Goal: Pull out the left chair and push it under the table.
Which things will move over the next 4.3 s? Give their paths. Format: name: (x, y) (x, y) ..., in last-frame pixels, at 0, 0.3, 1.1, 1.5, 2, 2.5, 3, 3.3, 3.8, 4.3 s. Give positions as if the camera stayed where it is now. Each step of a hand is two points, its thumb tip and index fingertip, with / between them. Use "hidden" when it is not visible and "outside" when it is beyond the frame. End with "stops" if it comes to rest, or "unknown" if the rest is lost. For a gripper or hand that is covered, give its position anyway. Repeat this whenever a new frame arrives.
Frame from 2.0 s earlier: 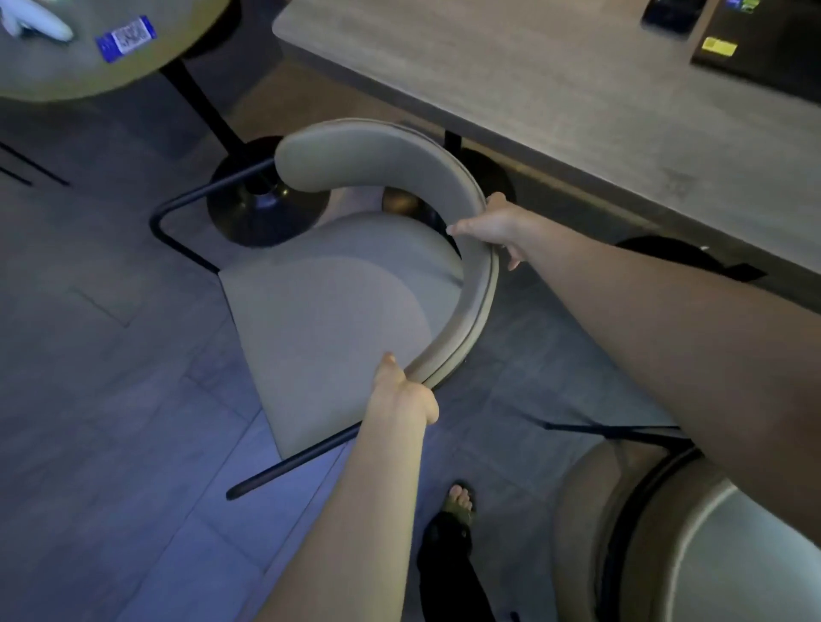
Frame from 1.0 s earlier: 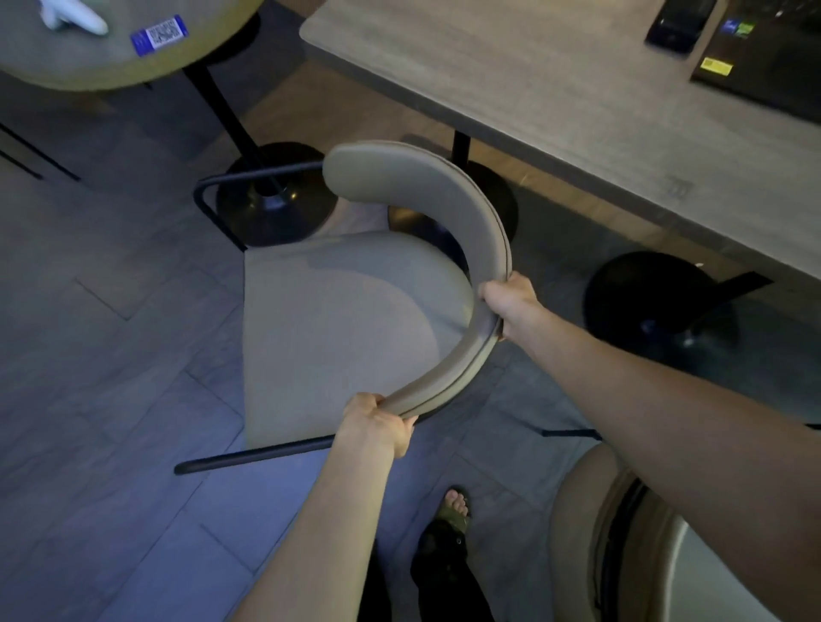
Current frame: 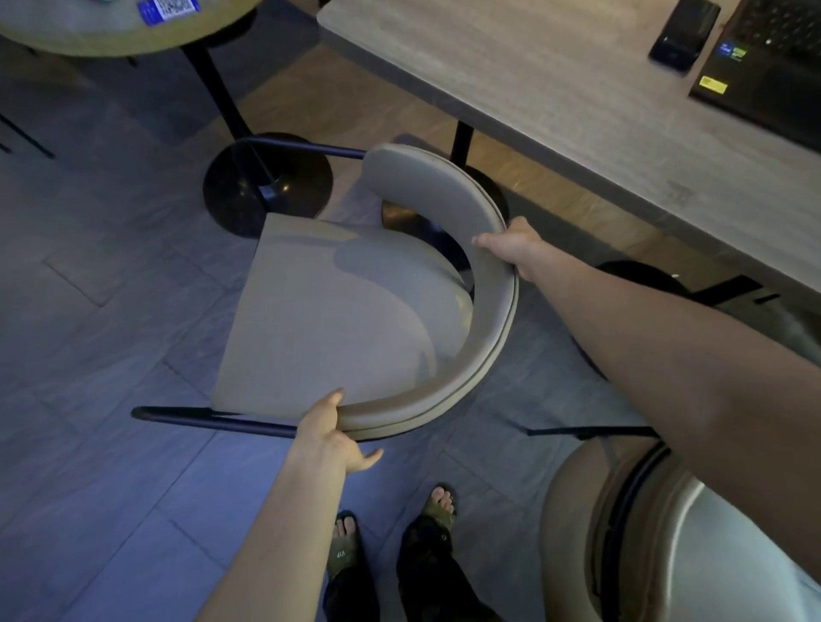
beige padded chair with black metal arms: (359, 305) (362, 309) (389, 342) (399, 358) (381, 354) (388, 355) (390, 359) (383, 366) (380, 353) (397, 346)
left hand: (353, 384)/(345, 418) (360, 398)/(358, 404) (296, 425)/(288, 418) (287, 394)/(277, 394) (266, 352)/(242, 363) (267, 357)/(238, 376) (265, 366)/(239, 376) (248, 347)/(231, 353) (260, 259)/(247, 259) (292, 240)/(277, 237)
right hand: (472, 236)/(508, 228) (452, 212)/(484, 199) (525, 330)/(533, 323) (534, 391)/(543, 384) (524, 348)/(550, 364) (519, 297)/(540, 296) (514, 301)/(529, 299) (518, 340)/(527, 348) (495, 391)/(503, 402) (506, 394)/(513, 410)

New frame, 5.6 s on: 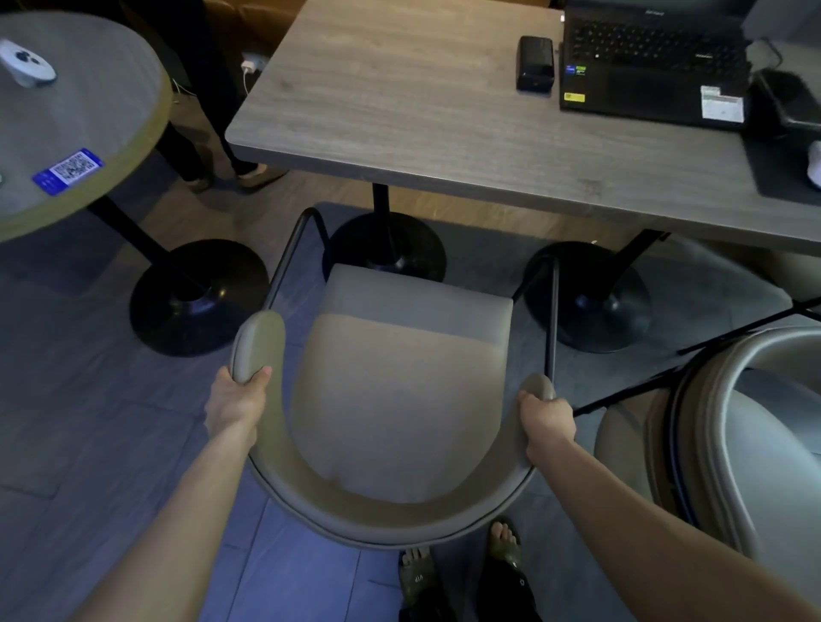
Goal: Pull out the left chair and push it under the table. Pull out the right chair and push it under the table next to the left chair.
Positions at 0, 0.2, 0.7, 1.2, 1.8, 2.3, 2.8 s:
beige padded chair with black metal arms: (403, 394) (403, 395) (405, 390) (410, 371) stops
beige padded chair with black metal arms: (757, 462) (757, 462) (757, 462) (757, 462) outside (803, 529) (797, 565)
left hand: (265, 365)/(246, 378) (269, 367)/(252, 379) (280, 365)/(241, 370) (557, 360)/(558, 359) (757, 435)/(685, 382) (700, 441)/(685, 414) (693, 518)/(661, 474)
right hand: (525, 390)/(539, 406) (530, 388)/(544, 403) (536, 379)/(559, 392) (712, 404)/(699, 394) (707, 516)/(734, 477) (719, 547)/(718, 481) outside/(711, 561)

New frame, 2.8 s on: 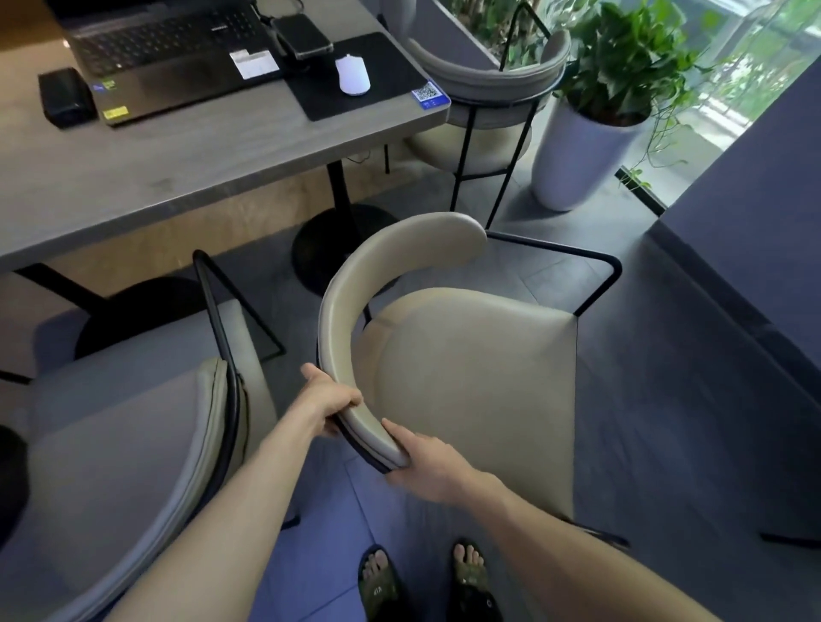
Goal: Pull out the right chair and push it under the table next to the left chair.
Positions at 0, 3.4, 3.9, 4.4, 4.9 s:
beige padded chair with black metal arms: (455, 372) (440, 368) (440, 367) (438, 380) (418, 378)
left hand: (357, 397)/(326, 381) (364, 278)/(327, 270) (352, 288)/(328, 280) (325, 367)/(300, 371) (313, 396)/(292, 397)
right hand: (383, 475)/(384, 418) (524, 420)/(521, 430) (519, 440)/(522, 447) (567, 384)/(581, 396) (542, 347)/(551, 355)

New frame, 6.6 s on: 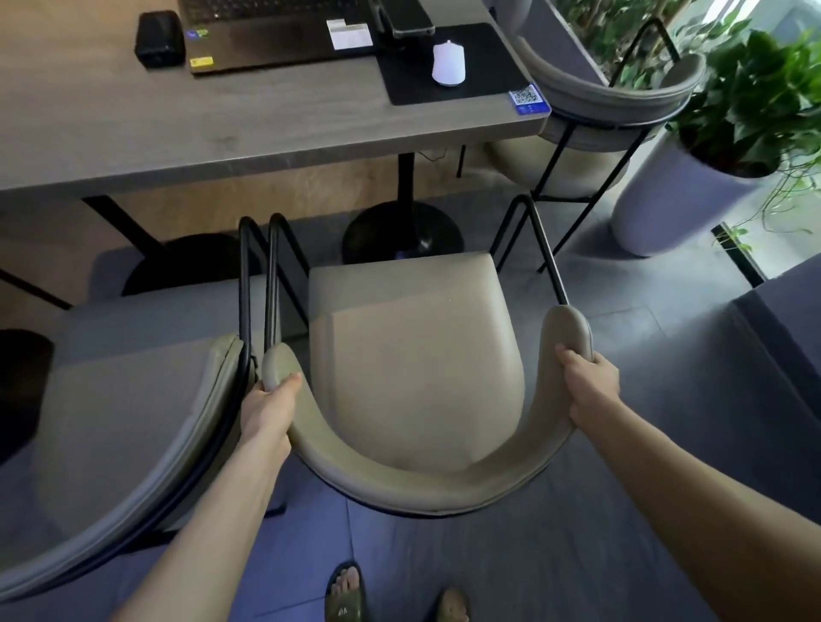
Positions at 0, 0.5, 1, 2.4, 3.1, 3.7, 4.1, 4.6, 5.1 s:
beige padded chair with black metal arms: (135, 410) (135, 410) (135, 410) (83, 425) (102, 424) (113, 421) (117, 421) (119, 419) (145, 394)
left hand: (300, 369)/(283, 379) (303, 361)/(290, 382) (306, 370)/(295, 392) (234, 402)/(220, 366) (254, 382)/(233, 361) (249, 387)/(229, 363) (250, 387)/(231, 362) (256, 394)/(233, 374) (236, 354)/(244, 358)
right hand: (559, 343)/(560, 363) (553, 369)/(555, 380) (553, 353)/(554, 367) (271, 403)/(291, 366) (274, 403)/(291, 368) (273, 396)/(289, 362) (278, 397)/(293, 372) (277, 399)/(296, 363) (299, 362)/(306, 367)

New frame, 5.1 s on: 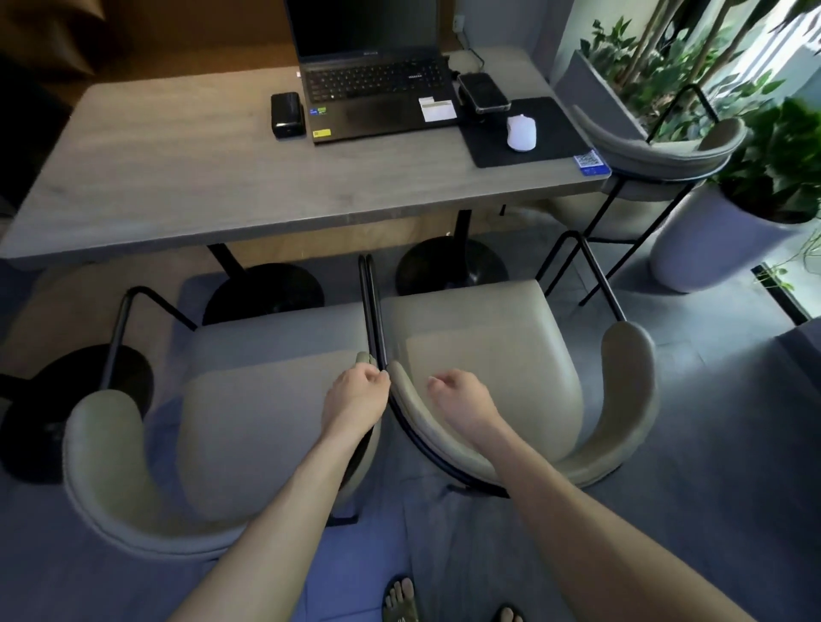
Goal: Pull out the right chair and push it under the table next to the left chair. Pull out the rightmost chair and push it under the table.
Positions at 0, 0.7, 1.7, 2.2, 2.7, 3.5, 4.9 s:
beige padded chair with black metal arms: (631, 182) (631, 182) (631, 182) (622, 160) (615, 168) (624, 177) hidden
left hand: (379, 370)/(379, 374) outside (683, 101)/(687, 104) (625, 123)/(598, 136) (597, 134)/(575, 142) (615, 151)/(594, 161) unknown
right hand: (429, 378)/(427, 383) outside (784, 108)/(774, 125) (719, 134)/(729, 149) (719, 138)/(724, 152) (742, 124)/(735, 135) unknown

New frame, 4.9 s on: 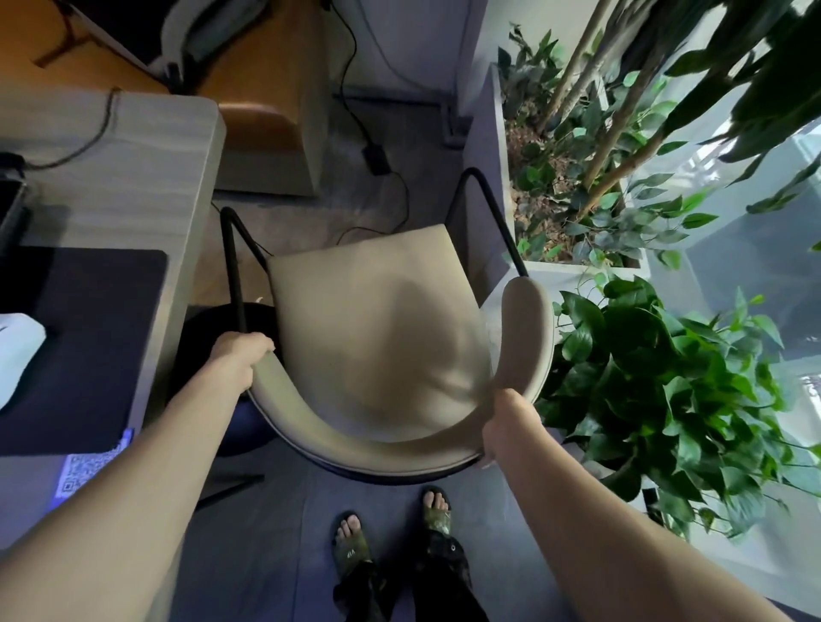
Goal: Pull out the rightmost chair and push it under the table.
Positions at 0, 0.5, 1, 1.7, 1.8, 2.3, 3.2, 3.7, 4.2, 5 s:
beige padded chair with black metal arms: hidden (424, 330) (415, 338) (414, 325) (413, 324) (408, 326) (429, 352) (425, 348) (418, 343) (413, 349)

